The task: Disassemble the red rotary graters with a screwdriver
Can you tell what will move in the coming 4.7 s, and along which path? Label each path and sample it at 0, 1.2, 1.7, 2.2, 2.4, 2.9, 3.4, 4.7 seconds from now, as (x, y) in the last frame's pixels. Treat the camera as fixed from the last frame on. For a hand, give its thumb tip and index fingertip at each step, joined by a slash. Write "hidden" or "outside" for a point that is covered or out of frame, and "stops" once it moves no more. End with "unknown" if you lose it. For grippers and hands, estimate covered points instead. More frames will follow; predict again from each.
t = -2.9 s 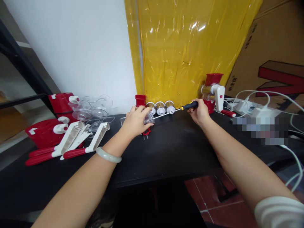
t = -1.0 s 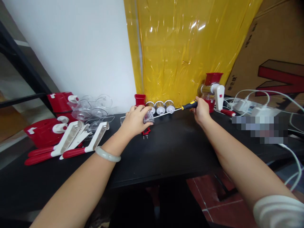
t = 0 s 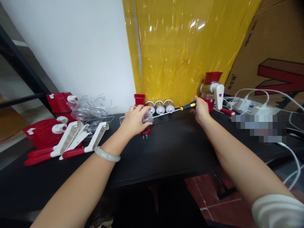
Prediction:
right hand: (194, 94)/(194, 100) (197, 95)/(195, 99) (195, 95)/(195, 100) (194, 94)/(194, 100) (197, 95)/(193, 99) (193, 95)/(193, 101) (198, 91)/(194, 99) (201, 91)/(194, 99)

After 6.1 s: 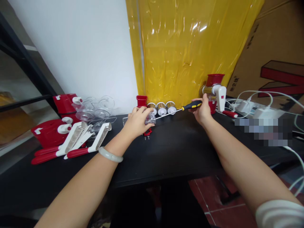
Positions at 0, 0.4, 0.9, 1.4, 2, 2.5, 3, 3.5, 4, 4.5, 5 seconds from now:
black and yellow screwdriver: (182, 108) (184, 108) (182, 107) (183, 107) (183, 108) (182, 109) (179, 111) (176, 113) (175, 112) (177, 108) (179, 105)
clear plastic grater housing: (149, 118) (148, 118) (148, 118) (148, 117) (148, 118) (147, 117) (135, 108) (139, 104) (135, 109) (139, 111) (141, 111)
left hand: (153, 124)/(153, 110) (153, 124)/(153, 110) (153, 124)/(153, 110) (153, 124)/(153, 110) (153, 124)/(153, 110) (152, 124)/(153, 110) (144, 115)/(150, 110) (147, 114)/(155, 111) (141, 121)/(149, 109) (143, 118)/(145, 102) (146, 116)/(149, 98)
right hand: (202, 94)/(195, 101) (205, 93)/(198, 99) (204, 92)/(198, 99) (202, 93)/(196, 100) (200, 95)/(197, 100) (196, 98)/(195, 102) (193, 104)/(192, 106) (190, 105)/(189, 107) (189, 105)/(189, 106) (193, 102)/(192, 104) (195, 101)/(194, 102)

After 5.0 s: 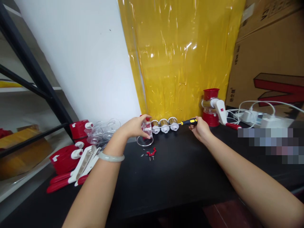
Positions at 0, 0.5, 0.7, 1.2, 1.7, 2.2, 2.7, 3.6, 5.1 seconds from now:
black and yellow screwdriver: (181, 123) (177, 124) (177, 125) (174, 127) (174, 130) (174, 127) (175, 126) (174, 127) (170, 136)
clear plastic grater housing: (145, 132) (140, 132) (139, 130) (138, 128) (138, 127) (138, 125) (139, 124) (139, 124) (135, 126)
left hand: (150, 138)/(151, 120) (145, 137)/(147, 121) (143, 136)/(145, 121) (141, 134)/(142, 120) (140, 133)/(142, 120) (140, 132)/(142, 117) (141, 131)/(144, 116) (140, 130)/(143, 117) (137, 134)/(142, 118)
right hand: (196, 117)/(195, 119) (194, 117)/(190, 119) (190, 116)/(188, 121) (186, 120)/(185, 126) (182, 122)/(182, 129) (186, 119)/(181, 125) (188, 118)/(185, 124) (186, 119)/(183, 126) (171, 141)/(174, 141)

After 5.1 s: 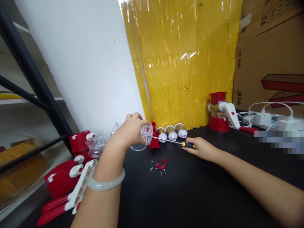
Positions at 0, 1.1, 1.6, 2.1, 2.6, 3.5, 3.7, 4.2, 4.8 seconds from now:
black and yellow screwdriver: (182, 144) (185, 134) (178, 136) (169, 144) (169, 145) (169, 146) (170, 147) (171, 148) (172, 150)
clear plastic grater housing: (143, 134) (143, 111) (142, 104) (145, 100) (145, 100) (147, 97) (148, 97) stops
left hand: (146, 143)/(151, 125) (153, 119)/(121, 95) (150, 111)/(135, 103) (148, 110)/(134, 98) (149, 110)/(135, 97) (150, 109)/(136, 95) stops
right hand: (183, 149)/(186, 149) (184, 140)/(189, 143) (180, 145)/(182, 149) (166, 160)/(173, 154) (165, 157)/(170, 151) (169, 153)/(166, 133) (168, 160)/(168, 132) (172, 158)/(164, 137) (176, 174)/(166, 137)

